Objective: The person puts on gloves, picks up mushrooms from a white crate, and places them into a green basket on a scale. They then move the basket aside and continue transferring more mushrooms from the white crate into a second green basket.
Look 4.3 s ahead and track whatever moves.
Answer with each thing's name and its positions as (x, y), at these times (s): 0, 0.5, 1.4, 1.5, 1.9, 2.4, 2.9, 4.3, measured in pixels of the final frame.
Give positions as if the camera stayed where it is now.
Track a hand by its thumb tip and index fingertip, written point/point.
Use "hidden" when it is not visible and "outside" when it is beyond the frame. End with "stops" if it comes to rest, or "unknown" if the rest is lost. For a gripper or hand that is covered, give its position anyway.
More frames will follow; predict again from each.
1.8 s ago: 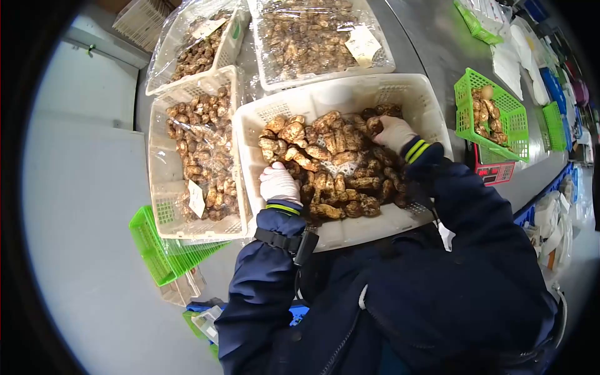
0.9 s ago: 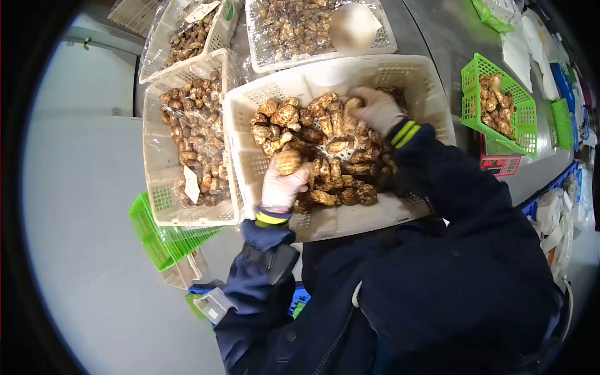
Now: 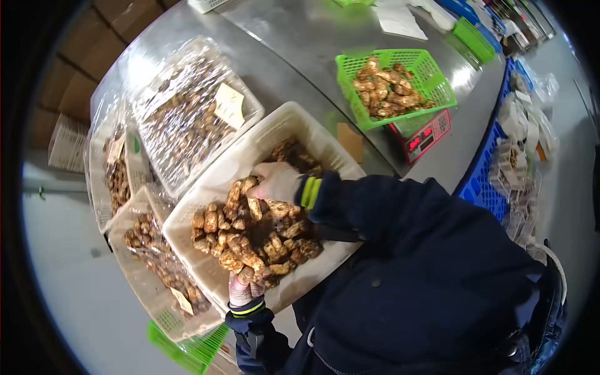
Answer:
handful of brown mushrooms: (247, 264) (388, 87) hidden hidden hidden hidden hidden hidden
left hand: (247, 271)/(242, 251) (372, 101)/(368, 93) (244, 293)/(237, 285) (246, 281)/(237, 273) (257, 260)/(240, 245) (237, 254)/(226, 234) (245, 245)/(250, 240) (237, 261)/(228, 240)
right hand: (249, 193)/(257, 175) (438, 65)/(439, 62) (284, 155)/(281, 145) (278, 172)/(278, 158) (282, 165)/(280, 158) (278, 168)/(277, 156) (375, 81)/(381, 65) (299, 189)/(288, 182)

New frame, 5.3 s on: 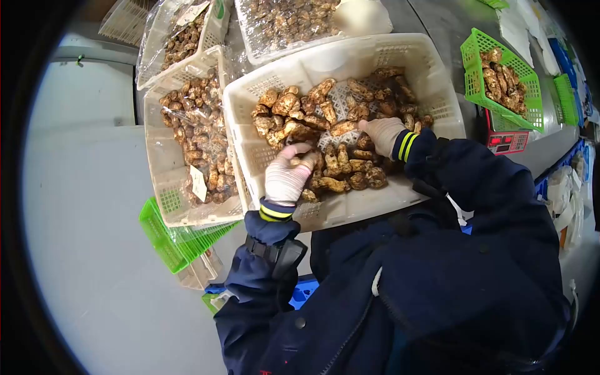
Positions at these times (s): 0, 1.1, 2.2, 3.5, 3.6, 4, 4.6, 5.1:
green plastic basket: (502, 82) (502, 82) (502, 82) (498, 81) (487, 81) (518, 83) (554, 99) (563, 95)
handful of brown mushrooms: (306, 161) (390, 133) hidden hidden hidden hidden hidden hidden
left hand: (315, 157)/(311, 149) (401, 137)/(393, 113) (405, 122)/(405, 115) (338, 134)/(344, 120) (383, 129)/(387, 131) (525, 125)/(521, 124) (551, 108)/(547, 109) (579, 116)/(576, 118)
right hand: (380, 143)/(369, 131) (449, 141)/(439, 111) (411, 162)/(408, 129) (547, 110)/(551, 111) (528, 106)/(527, 101) (546, 118)/(544, 115) (557, 123)/(557, 125) (582, 118)/(581, 117)

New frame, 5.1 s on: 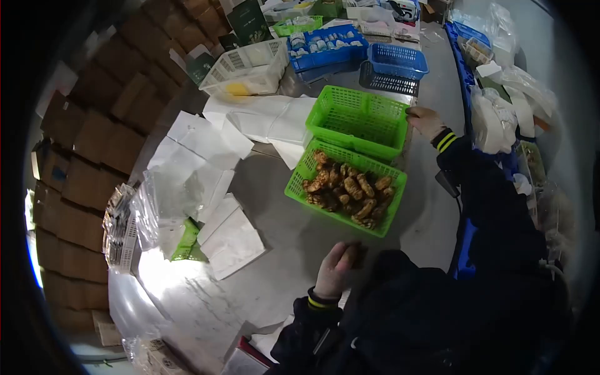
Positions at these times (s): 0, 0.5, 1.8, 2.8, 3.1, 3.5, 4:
green plastic basket: (359, 121) (352, 136) outside outside stops
left hand: (349, 250)/(359, 243) (356, 139)/(348, 148) outside outside outside outside outside
right hand: (408, 117)/(407, 110) (371, 104)/(372, 100) outside/(307, 370) outside outside outside outside

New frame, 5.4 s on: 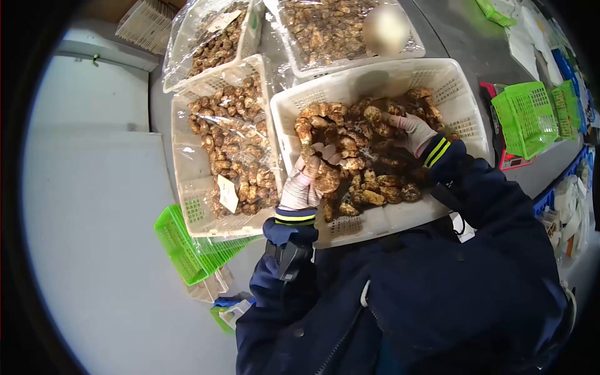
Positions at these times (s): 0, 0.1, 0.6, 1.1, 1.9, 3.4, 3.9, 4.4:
handful of brown mushrooms: (380, 120) (375, 122) (391, 124) (393, 110) (389, 112) (536, 102) (528, 127) (528, 127)
large handful of brown mushrooms: hidden hidden hidden hidden hidden (332, 195) (346, 192) (358, 190)
left hand: (314, 160)/(321, 146) (311, 162)/(319, 148) (336, 155)/(332, 142) (275, 192)/(282, 165) (336, 191)/(333, 190) (353, 195)/(340, 175) (364, 209)/(372, 193) (368, 206)/(371, 191)
right hand: (386, 116)/(383, 110) (380, 118)/(378, 112) (401, 122)/(393, 118) (395, 116)/(393, 100) (383, 124)/(387, 115) (527, 108)/(529, 100) (447, 164)/(439, 149) (459, 187)/(446, 170)

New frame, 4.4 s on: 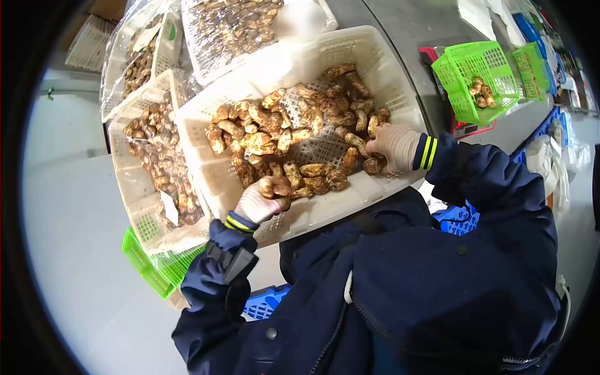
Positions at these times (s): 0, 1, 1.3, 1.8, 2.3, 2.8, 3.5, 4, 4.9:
large handful of brown mushrooms: (275, 187) (343, 151) (304, 148) (271, 158) (261, 175) (448, 76) (477, 81) stops
handful of brown mushrooms: hidden hidden hidden hidden (363, 110) (508, 87) hidden hidden hidden
left hand: (284, 204)/(287, 187) (347, 152)/(346, 153) (306, 153)/(314, 140) (253, 150)/(260, 131) (241, 173)/(250, 155) (459, 55)/(462, 59) (452, 72)/(446, 77) (284, 198)/(284, 186) (325, 160)/(329, 149)
right hand: (392, 169)/(375, 151) (422, 118)/(411, 102) (389, 161)/(382, 155) (382, 151)/(377, 144) (364, 123)/(359, 105) (525, 83)/(508, 72) (522, 63)/(514, 55) (381, 130)/(373, 123) (376, 140)/(372, 127)

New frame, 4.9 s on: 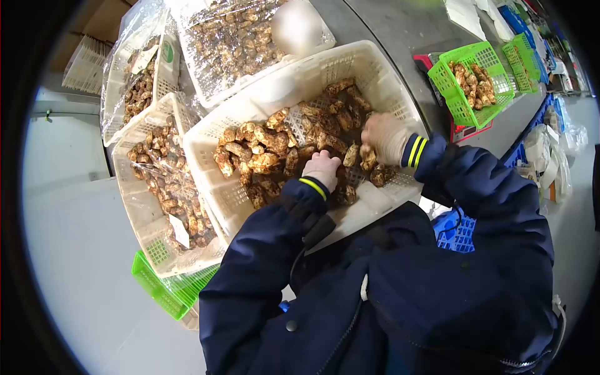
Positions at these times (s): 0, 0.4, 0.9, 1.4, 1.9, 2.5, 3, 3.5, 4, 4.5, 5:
handful of small brown mushrooms: hidden (277, 173) (293, 161) (303, 151) (304, 149) (305, 146) (292, 191) (201, 289) (205, 293) (166, 187) (173, 226)
long brown mushroom: hidden hidden hidden hidden hidden hidden (311, 127) (204, 212) (220, 116) (296, 43) (278, 40)
left hand: (331, 178)/(335, 166) (292, 184)/(284, 159) (296, 167)/(286, 153) (316, 158)/(307, 141) (334, 150)/(335, 143) (319, 148)/(315, 133) (293, 184)/(298, 166) (201, 288)/(195, 275) (202, 294)/(199, 278) (181, 186)/(171, 168) (187, 229)/(176, 201)
right hand: (380, 155)/(376, 142) (372, 166)/(369, 163) (372, 160)/(370, 158) (372, 158)/(368, 154) (380, 161)/(373, 148) (486, 66)/(489, 59) (328, 137)/(309, 111) (215, 224)/(200, 205) (213, 123)/(213, 106) (302, 48)/(294, 42) (284, 44)/(277, 36)

